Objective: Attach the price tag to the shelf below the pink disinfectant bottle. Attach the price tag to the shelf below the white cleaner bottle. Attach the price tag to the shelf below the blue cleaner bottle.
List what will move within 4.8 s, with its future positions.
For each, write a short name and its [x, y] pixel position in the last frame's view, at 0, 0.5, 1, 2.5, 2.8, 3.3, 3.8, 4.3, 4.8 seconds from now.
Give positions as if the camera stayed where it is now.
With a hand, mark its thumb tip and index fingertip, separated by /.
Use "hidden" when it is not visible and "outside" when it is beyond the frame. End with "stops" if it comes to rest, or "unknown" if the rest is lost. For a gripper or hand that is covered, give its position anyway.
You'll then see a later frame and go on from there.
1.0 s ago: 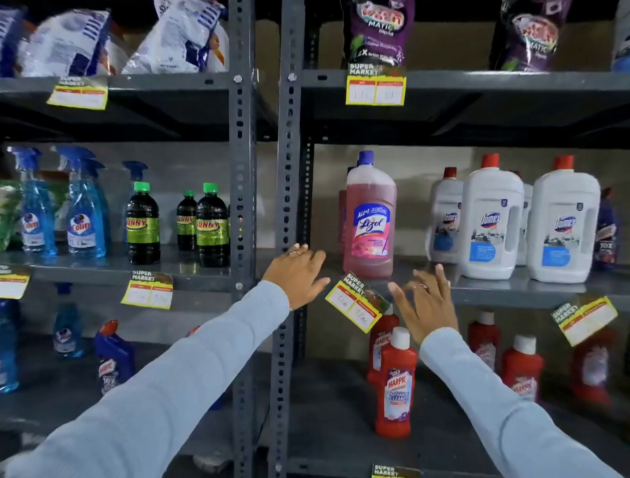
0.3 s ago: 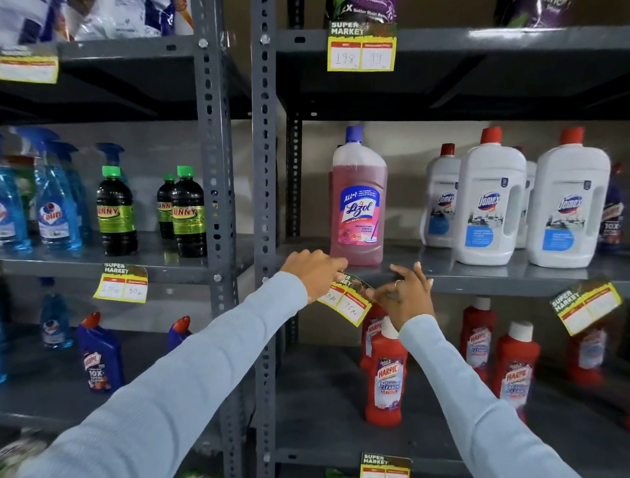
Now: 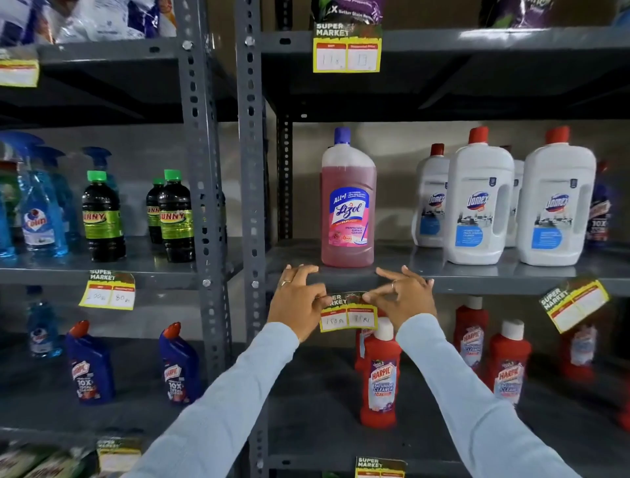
yellow supermarket price tag: [348, 312] [343, 298] [345, 299] [345, 299] [345, 299] [345, 299] [345, 299] hidden hidden
yellow supermarket price tag: [575, 303] [575, 303] [575, 303] [561, 314] [553, 300] [551, 301] [530, 301] stops
left hand: [327, 299]/[320, 305] [328, 281]/[315, 292] [313, 286]/[314, 271] [555, 298]/[537, 300] [553, 282]/[530, 284] [546, 282]/[533, 274] outside outside outside
right hand: [365, 297]/[366, 295] [366, 282]/[372, 283] [418, 287]/[394, 276] [586, 303]/[585, 302] [575, 287]/[576, 288] [585, 282]/[606, 273] outside outside outside

